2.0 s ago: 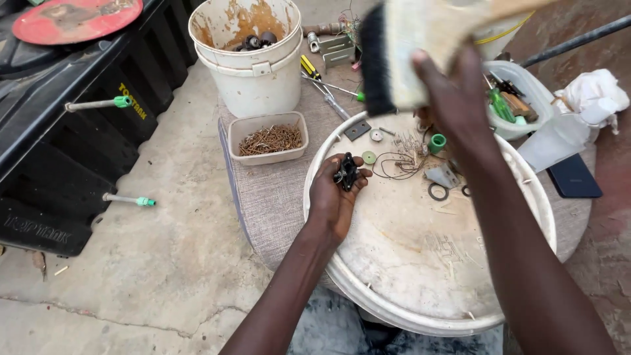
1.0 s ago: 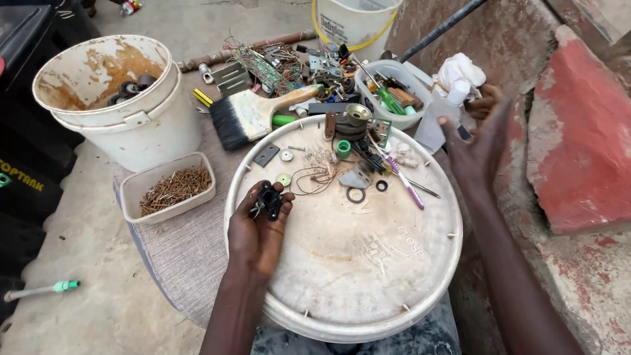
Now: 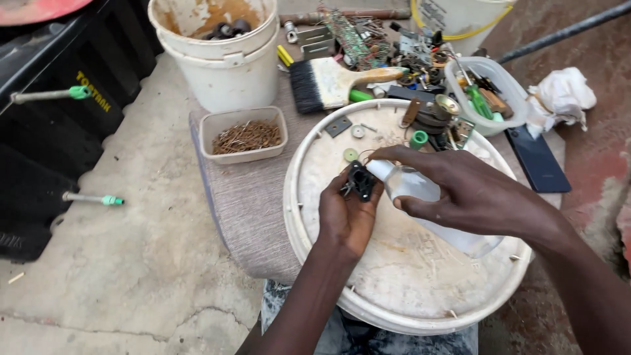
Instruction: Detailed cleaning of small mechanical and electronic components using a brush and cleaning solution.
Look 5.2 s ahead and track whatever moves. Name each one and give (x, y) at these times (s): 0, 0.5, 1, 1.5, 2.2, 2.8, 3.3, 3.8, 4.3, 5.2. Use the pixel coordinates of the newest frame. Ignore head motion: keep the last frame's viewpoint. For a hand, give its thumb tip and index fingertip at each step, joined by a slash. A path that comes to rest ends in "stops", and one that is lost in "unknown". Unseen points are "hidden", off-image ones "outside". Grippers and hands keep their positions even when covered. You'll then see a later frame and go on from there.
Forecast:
small black mechanical component: (359, 180) (361, 187) (360, 186) (363, 185) (359, 173) (362, 174) (365, 175) (365, 170) (376, 174) (382, 167)
clear plastic bottle with white cap: (434, 205) (425, 211) (425, 212) (430, 208) (431, 201) (432, 204) (432, 203) (434, 201) (451, 204) (445, 209)
left hand: (349, 170)/(356, 163) (349, 178)/(355, 170) (349, 177)/(355, 169) (350, 181)/(361, 167) (346, 169)/(357, 163) (349, 167)/(362, 165) (352, 167)/(363, 164) (351, 162)/(362, 152) (373, 178)/(380, 149) (383, 163)/(381, 141)
right hand: (399, 205)/(373, 153) (395, 212)/(362, 163) (393, 213)/(360, 166) (397, 209)/(370, 159) (394, 199)/(372, 151) (396, 201)/(371, 153) (397, 200)/(371, 153) (409, 191)/(388, 139) (428, 192)/(413, 137) (413, 199)/(398, 143)

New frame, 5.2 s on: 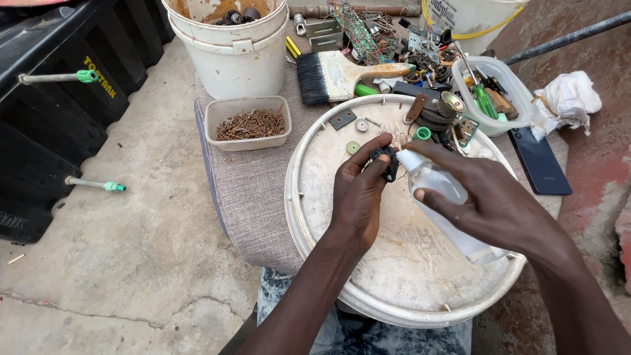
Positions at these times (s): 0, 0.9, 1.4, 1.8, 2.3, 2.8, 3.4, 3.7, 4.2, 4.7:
small black mechanical component: (387, 163) (388, 168) (390, 169) (392, 172) (392, 173) (393, 175) (396, 175) (397, 175) (397, 174) (399, 167)
clear plastic bottle with white cap: (449, 205) (448, 210) (450, 211) (454, 213) (457, 210) (461, 213) (463, 213) (463, 211) (465, 209) (475, 195)
left hand: (388, 158)/(388, 137) (390, 156)/(393, 144) (393, 156)/(395, 144) (395, 158)/(395, 149) (396, 160)/(397, 151) (397, 161)/(398, 152) (398, 161)/(398, 151) (399, 159)/(400, 151) (397, 159)/(398, 150) (405, 174)/(401, 138)
right hand: (418, 194)/(405, 139) (415, 201)/(395, 148) (415, 201)/(395, 149) (420, 202)/(397, 152) (423, 202)/(397, 154) (426, 205)/(397, 159) (427, 203)/(401, 155) (426, 200)/(399, 153) (431, 196)/(405, 147) (441, 182)/(417, 136)

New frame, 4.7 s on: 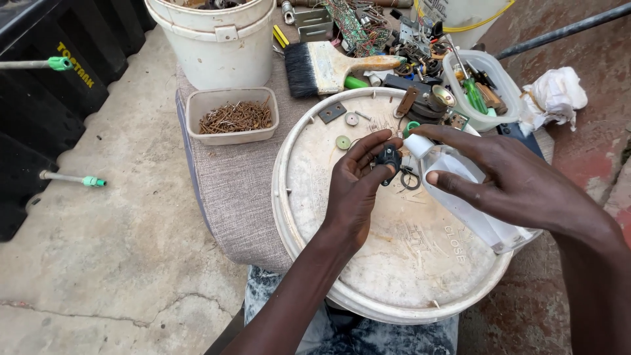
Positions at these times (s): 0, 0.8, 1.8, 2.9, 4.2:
small black mechanical component: (388, 162) (393, 164) (390, 170) (381, 159) (374, 139)
clear plastic bottle with white cap: (465, 192) (467, 194) (542, 128) (547, 129) (547, 129)
purple and white toothbrush: hidden hidden (479, 171) (507, 163) (423, 185)
left hand: (395, 169)/(390, 133) (395, 173)/(395, 136) (378, 166)/(392, 147) (360, 145)/(389, 137) (363, 119)/(386, 127)
right hand: (431, 178)/(407, 130) (427, 183)/(402, 133) (534, 113)/(592, 81) (508, 187)/(498, 184) (426, 198)/(395, 181)

